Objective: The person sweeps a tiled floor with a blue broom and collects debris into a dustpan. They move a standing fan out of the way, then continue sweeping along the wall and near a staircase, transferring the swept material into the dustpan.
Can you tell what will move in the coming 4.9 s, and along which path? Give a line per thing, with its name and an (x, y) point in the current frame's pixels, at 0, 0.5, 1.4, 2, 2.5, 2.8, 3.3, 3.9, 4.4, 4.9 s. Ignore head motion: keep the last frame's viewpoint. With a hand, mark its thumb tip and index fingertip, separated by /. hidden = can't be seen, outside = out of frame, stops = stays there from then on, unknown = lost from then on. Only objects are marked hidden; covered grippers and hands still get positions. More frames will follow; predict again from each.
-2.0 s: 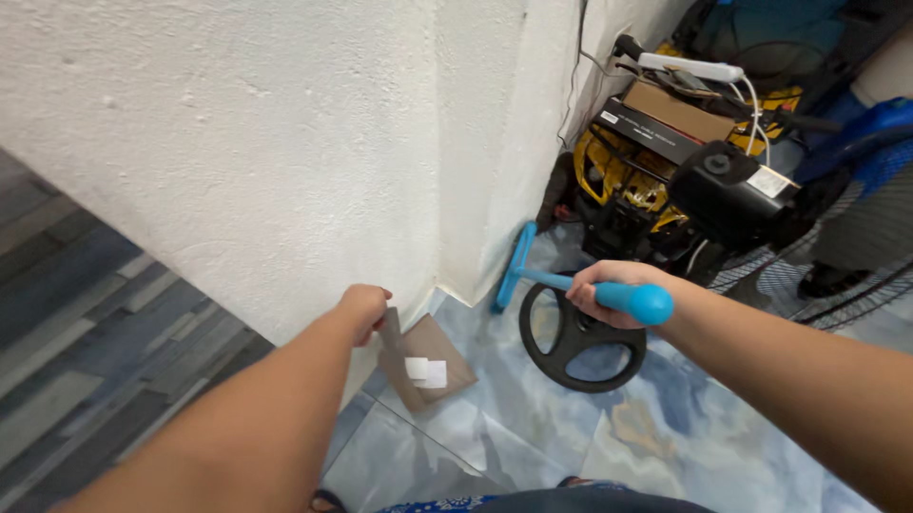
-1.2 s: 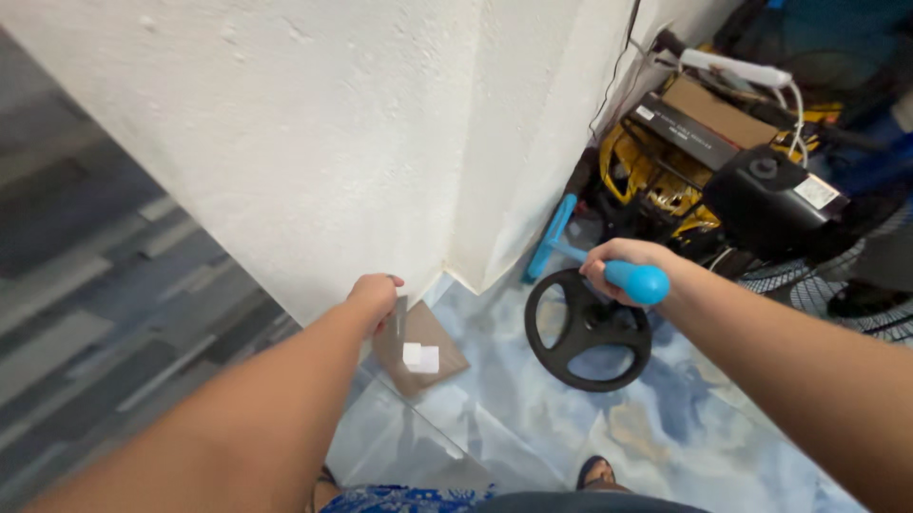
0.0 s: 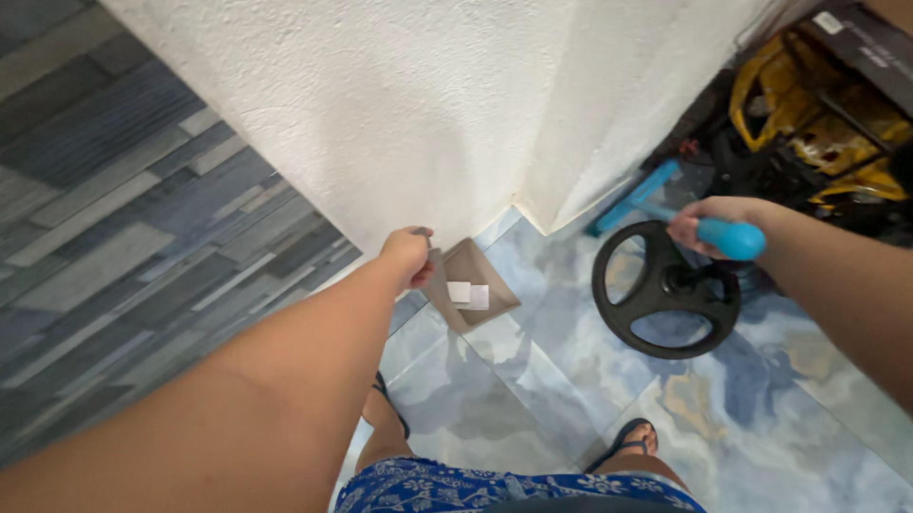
blue broom: (676, 218) (622, 293) (647, 308) (647, 328) (663, 323) (621, 319) (608, 319) (606, 276) (601, 277) (610, 272)
brown long-handled dustpan: (465, 286) (465, 296) (450, 302) (456, 304) (445, 306) (446, 313) (443, 309) (439, 307) (427, 305) (434, 302)
left hand: (427, 233)/(435, 231) (425, 245)/(434, 240) (404, 245)/(416, 239) (408, 257)/(415, 243) (400, 248)/(407, 244) (413, 240)/(396, 242) (411, 261)/(410, 234) (419, 256)/(405, 229) (407, 261)/(399, 229) (416, 261)/(413, 230)
right hand: (674, 218)/(679, 227) (632, 315)/(645, 321) (663, 334)/(661, 333) (663, 358)/(661, 357) (686, 354)/(686, 353) (638, 343)/(651, 345) (630, 345)/(633, 345) (622, 305)/(616, 299) (621, 299)/(623, 299) (638, 291)/(626, 288)

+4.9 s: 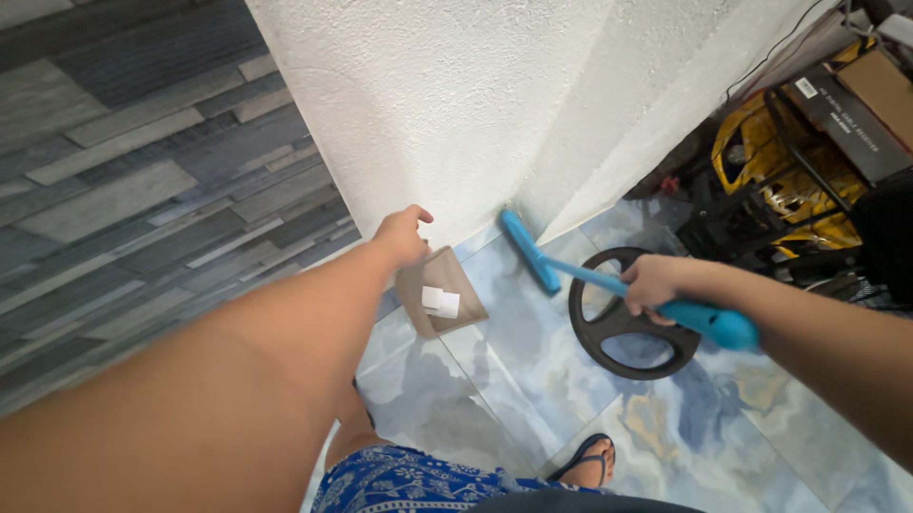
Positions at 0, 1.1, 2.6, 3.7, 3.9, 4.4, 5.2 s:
blue broom: (615, 286) (611, 327) (590, 327) (624, 307) (622, 291) (601, 333) (579, 334)
left hand: (427, 251)/(427, 220) (436, 248)/(437, 223) (414, 253)/(419, 229) (398, 261)/(398, 235) stops
right hand: (640, 308)/(628, 304) (649, 354)/(617, 325) (609, 353)/(593, 344) (656, 332)/(624, 306) (639, 317)/(624, 308) (634, 358)/(596, 332) (607, 358)/(582, 339)

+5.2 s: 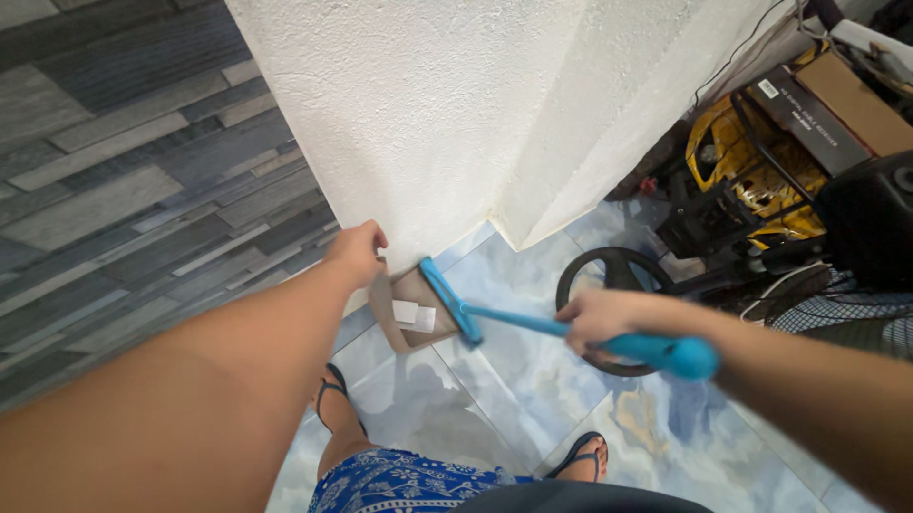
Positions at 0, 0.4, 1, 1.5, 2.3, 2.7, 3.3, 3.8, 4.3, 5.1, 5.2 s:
blue broom: (556, 328) (596, 285) (555, 333) (642, 318) (694, 284) (671, 250) (696, 257) (645, 276) (668, 291) (612, 269) (597, 266)
brown long-handled dustpan: (411, 309) (403, 313) (403, 314) (425, 306) (476, 299) (476, 300) (460, 301) (462, 301) (444, 299) (427, 302) (424, 303)
left hand: (384, 267)/(380, 245) (356, 279)/(354, 254) (363, 278)/(364, 258) (414, 246)/(413, 227) (499, 238)/(499, 222) (497, 234)/(499, 217) (456, 255)/(459, 235) (465, 254)/(469, 234) (442, 248)/(441, 230) (404, 255)/(401, 237) (403, 254)/(401, 239)
right hand: (583, 350)/(559, 333) (623, 305)/(603, 291) (575, 356)/(551, 331) (661, 334)/(649, 337) (712, 287)/(709, 296) (691, 252)/(700, 260) (723, 262)/(728, 272) (658, 283)/(669, 289) (681, 305)/(693, 312) (635, 290)/(609, 274) (615, 284)/(603, 277)

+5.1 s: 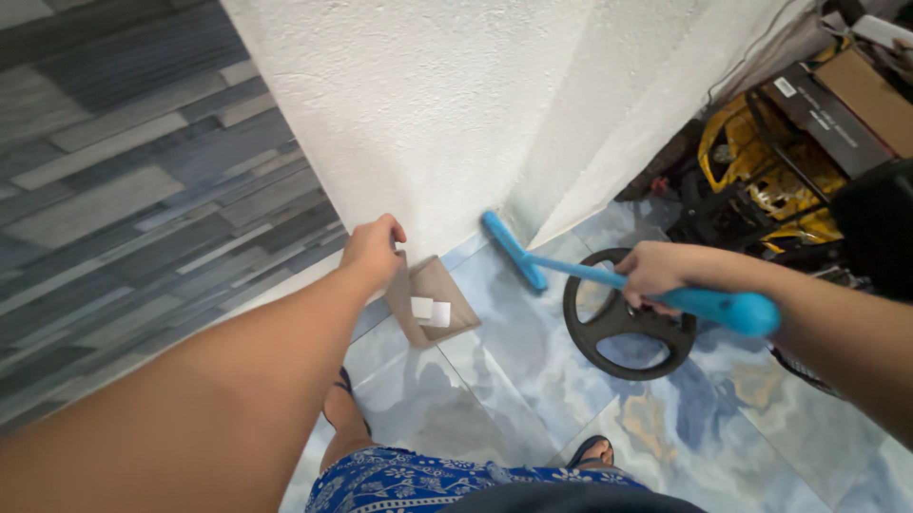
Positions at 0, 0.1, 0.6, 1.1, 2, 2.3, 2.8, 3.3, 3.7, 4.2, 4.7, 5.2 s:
blue broom: (613, 279) (599, 276) (585, 321) (581, 304) (577, 298) (546, 320) (630, 286) (689, 260) (803, 241) (805, 215) (812, 249) (895, 315)
brown long-handled dustpan: (429, 304) (427, 305) (424, 306) (416, 309) (414, 312) (408, 315) (421, 318) stops
black standing fan: (835, 259) (835, 259) (835, 259) (835, 259) (835, 259) (835, 259) (835, 259) (835, 259) (907, 329) (857, 302) (836, 347) (906, 456)
left hand: (399, 259)/(397, 241) (399, 259)/(397, 243) (388, 268)/(386, 251) (368, 280)/(367, 258) (357, 283)/(357, 261) (361, 287)/(360, 263) (449, 264)/(445, 243) (687, 290)/(697, 285) (817, 265)/(819, 260) (828, 228)/(825, 217) (845, 260)/(838, 246) outside
right hand: (636, 303)/(612, 284) (617, 296)/(605, 287) (610, 344)/(581, 327) (597, 325)/(592, 329) (594, 320)/(592, 321) (572, 341)/(555, 335) (634, 282)/(646, 304) (834, 254)/(825, 270) outside outside outside outside

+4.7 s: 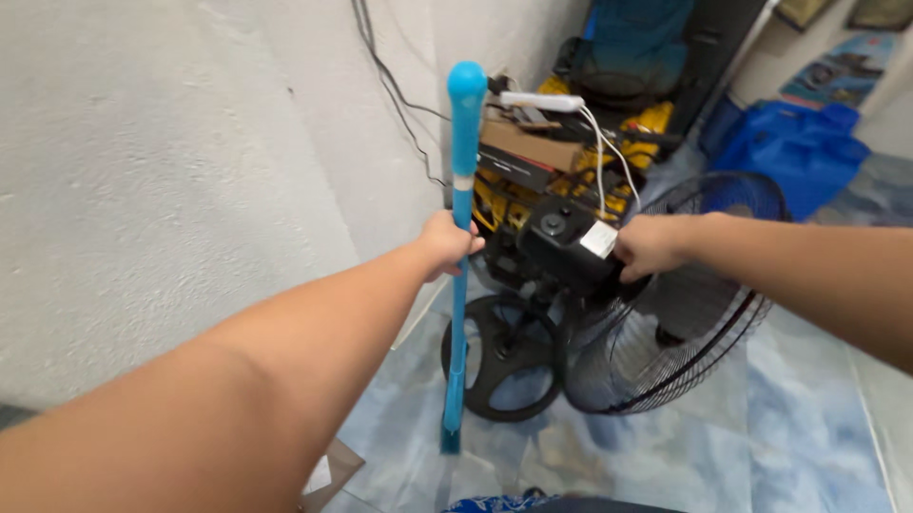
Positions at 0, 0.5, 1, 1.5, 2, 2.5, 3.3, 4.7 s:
blue broom: (461, 245) (526, 257) (594, 270) (680, 291) (696, 308) (604, 308) (468, 388) (486, 433)
brown long-handled dustpan: (328, 475) (328, 475) (328, 475) (328, 475) (328, 475) (328, 475) (328, 475) (264, 504)
black standing fan: (592, 288) (698, 338) (814, 435) (880, 497) (785, 475) stops
left hand: (481, 241)/(474, 235) (550, 258)/(541, 250) (618, 275)/(611, 265) (706, 301)/(698, 291) (717, 326)/(717, 306) (607, 331)/(615, 302) (261, 399)/(271, 384) (228, 439)/(206, 428)
right hand: (627, 280)/(638, 267) (754, 325)/(764, 319) (900, 432)/outside outside (899, 404)/(884, 410) (628, 261)/(611, 282) (466, 369)/(476, 372) (495, 449)/(499, 450)

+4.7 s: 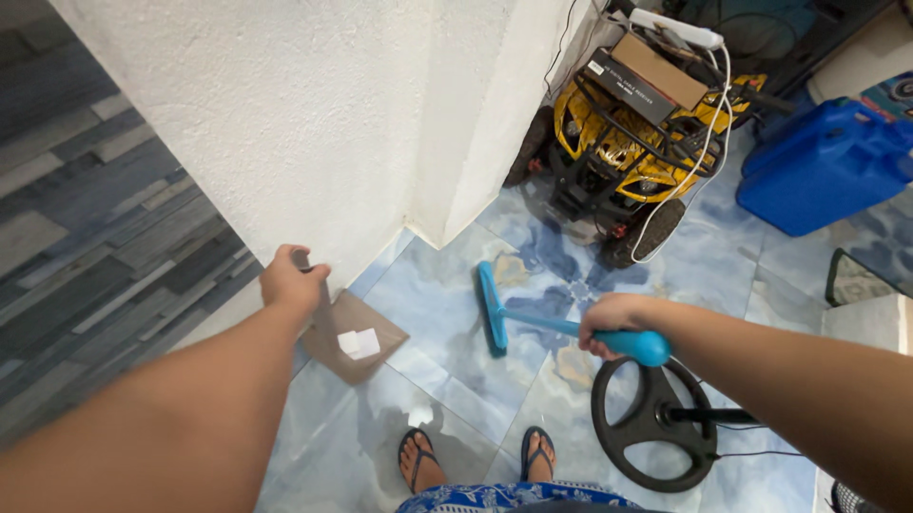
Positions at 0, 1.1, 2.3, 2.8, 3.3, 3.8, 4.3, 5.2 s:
blue broom: (573, 329) (661, 254) (655, 267) (639, 258) (656, 234) (608, 211) (653, 220) (659, 240)
brown long-handled dustpan: (352, 336) (500, 245) (508, 219) (511, 208) (503, 220) (491, 223) (502, 215) (497, 234)
left hand: (327, 269)/(304, 253) (485, 166)/(467, 149) (499, 158)/(487, 140) (500, 166)/(488, 149) (492, 182)/(477, 163) (486, 186)/(474, 170) (490, 184)/(480, 167) (488, 190)/(476, 175)
right hand: (580, 345)/(584, 346) (666, 273)/(669, 273) (656, 285)/(660, 290) (654, 277)/(655, 279) (669, 249)/(664, 253) (620, 227)/(622, 229) (673, 233)/(652, 232) (694, 255)/(653, 241)

